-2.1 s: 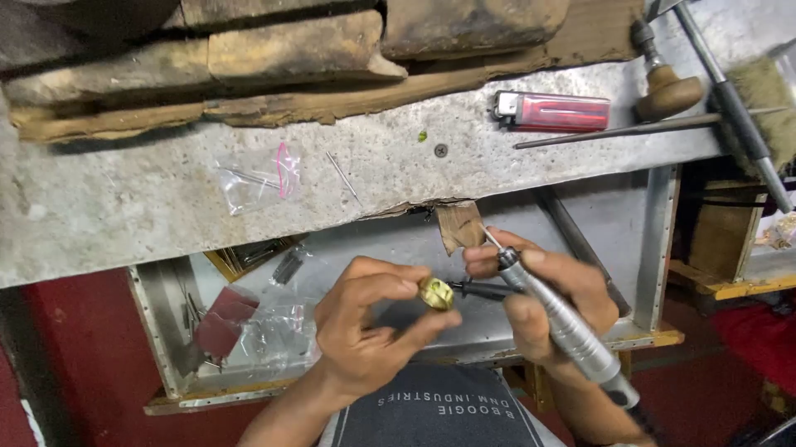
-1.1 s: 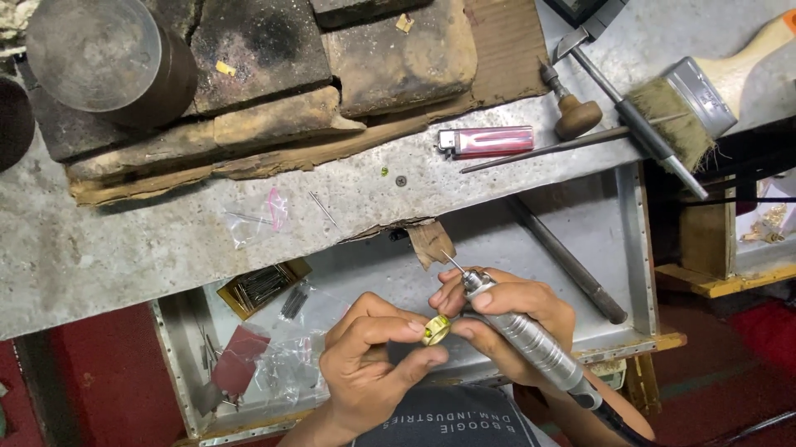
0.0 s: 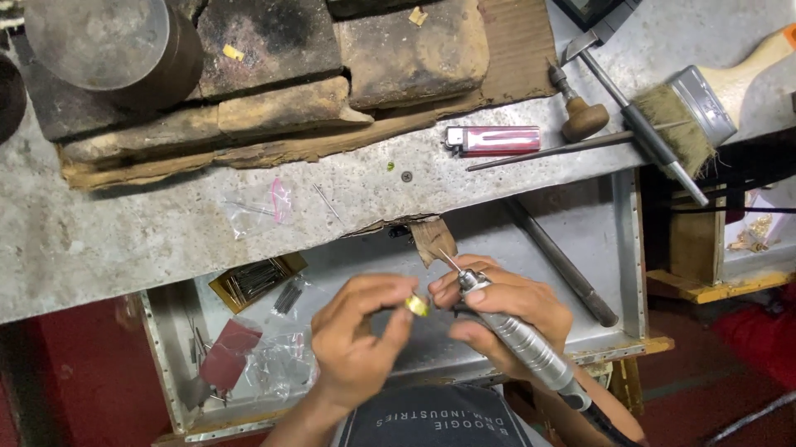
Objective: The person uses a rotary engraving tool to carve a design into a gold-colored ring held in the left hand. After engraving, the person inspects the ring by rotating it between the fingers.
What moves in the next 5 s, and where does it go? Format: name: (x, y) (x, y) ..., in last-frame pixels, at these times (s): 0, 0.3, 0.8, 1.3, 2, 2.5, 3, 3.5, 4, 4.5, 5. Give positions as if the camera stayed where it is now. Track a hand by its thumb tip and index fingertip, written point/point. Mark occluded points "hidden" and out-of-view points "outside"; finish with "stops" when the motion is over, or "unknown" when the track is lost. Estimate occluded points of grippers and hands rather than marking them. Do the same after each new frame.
gold ring with green stone: (417, 305) (402, 261) (406, 248) stops
silver rotary engraving handpiece: (522, 340) (510, 331) (501, 321) (490, 312) stops
left hand: (408, 305)/(405, 290) (409, 280)/(400, 241) (420, 266)/(401, 244) (409, 259)/(402, 247) stops
right hand: (451, 337)/(466, 302) (468, 310)/(462, 272) (450, 301)/(455, 272) (444, 296)/(460, 267) stops

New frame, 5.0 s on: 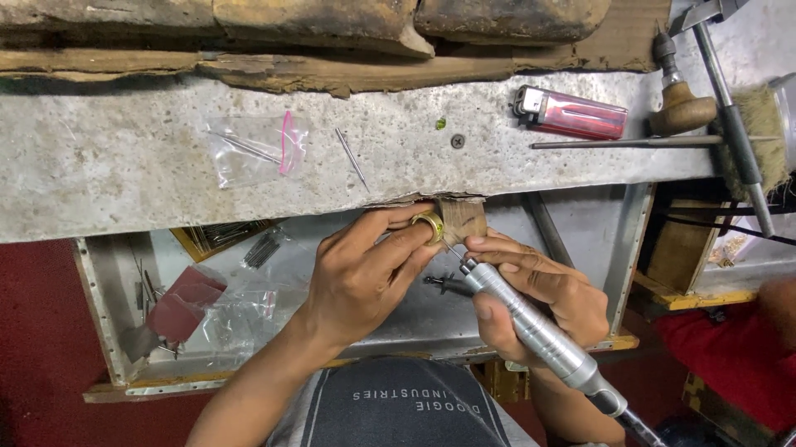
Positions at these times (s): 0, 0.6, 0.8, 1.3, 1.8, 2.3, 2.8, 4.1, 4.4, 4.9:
right hand: (481, 300)/(501, 273) (482, 300)/(504, 278) (481, 300)/(505, 276) (481, 298)/(502, 274) (480, 300)/(504, 279) (483, 303)/(506, 278) (485, 302)/(483, 267) (478, 295)/(510, 275) stops

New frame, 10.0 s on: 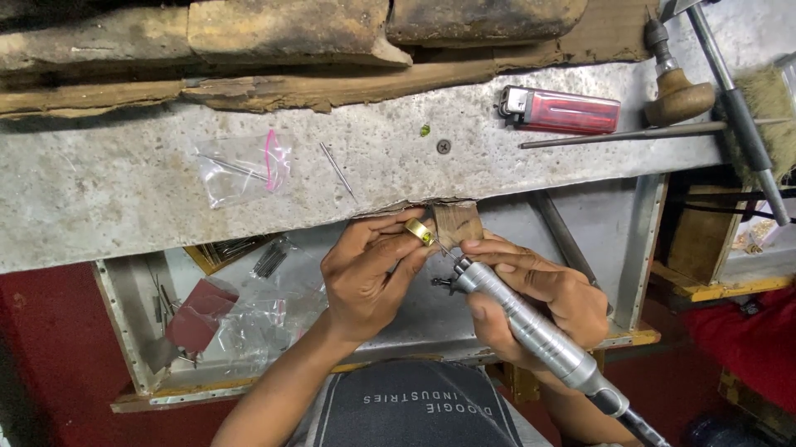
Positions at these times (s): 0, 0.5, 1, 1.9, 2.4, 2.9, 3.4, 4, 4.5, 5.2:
right hand: (470, 300)/(500, 275) (470, 300)/(497, 273) (472, 304)/(476, 264) (471, 302)/(481, 268) (470, 298)/(483, 271) (472, 299)/(485, 266) (469, 299)/(481, 267) (472, 302)/(476, 267) (476, 304)/(502, 280) (474, 297)/(491, 269)

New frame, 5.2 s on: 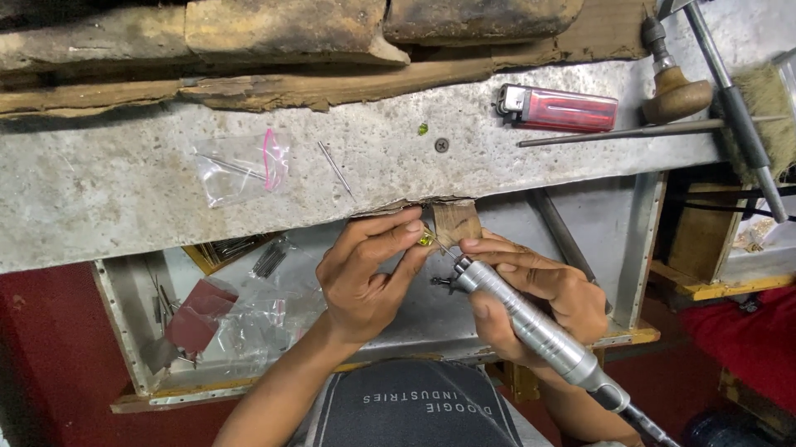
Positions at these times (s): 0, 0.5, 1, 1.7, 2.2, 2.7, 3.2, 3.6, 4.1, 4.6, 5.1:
gold ring with green stone: (424, 236) (424, 236) (424, 236) (420, 241) (461, 351) (470, 366) (480, 382) (486, 386) (487, 375) (424, 251) (427, 237)
silver rotary engraving handpiece: (536, 325) (535, 325) (534, 325) (551, 333) (587, 404) (607, 426) (605, 418) (596, 414) (598, 410) (564, 354) (550, 337)
left hand: (428, 244)/(414, 230) (428, 246)/(414, 230) (427, 245)/(414, 230) (436, 252)/(406, 231) (459, 374)/(445, 343) (475, 399)/(449, 358) (498, 420)/(463, 377) (508, 416)/(475, 389) (502, 396)/(481, 388) (435, 268)/(431, 243) (436, 256)/(427, 237)
right hand: (472, 295)/(490, 267) (470, 297)/(480, 264) (469, 296)/(479, 262) (502, 311)/(514, 277) (496, 370)/(540, 362) (510, 393)/(562, 380) (511, 388)/(558, 380) (511, 381)/(554, 382) (511, 369)/(557, 376) (522, 331)/(507, 279) (495, 310)/(508, 284)

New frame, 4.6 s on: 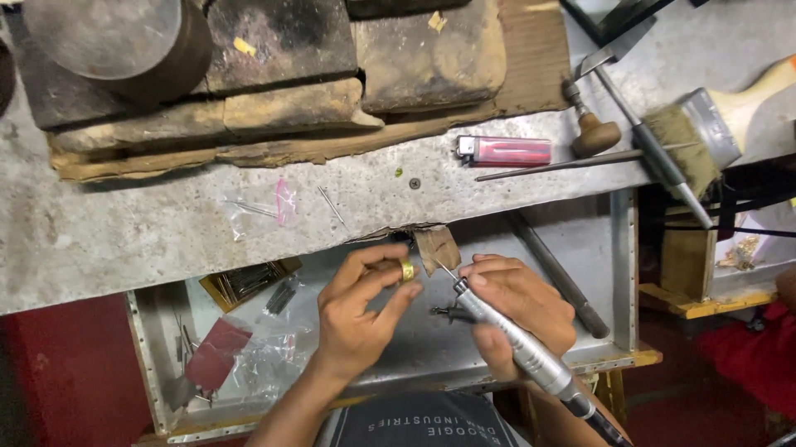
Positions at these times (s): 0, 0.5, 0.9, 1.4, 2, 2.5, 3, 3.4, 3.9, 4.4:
silver rotary engraving handpiece: (519, 341) (509, 331) (503, 327) (504, 326) (507, 325) (530, 325) (496, 337) (496, 334) (492, 330) (490, 328)
left hand: (416, 283)/(412, 263) (420, 275)/(410, 259) (418, 274)/(408, 262) (418, 275)/(409, 264) (419, 274)/(409, 264) (392, 274)/(396, 256) (407, 273)/(406, 250) (413, 264)/(396, 245) stops
right hand: (482, 324)/(470, 284) (461, 309)/(475, 291) (454, 312)/(471, 284) (455, 310)/(470, 284) (454, 303)/(472, 287) (494, 316)/(496, 289) (457, 321)/(469, 291) (454, 321)/(458, 287) (450, 319)/(458, 281) (450, 316)/(467, 281)

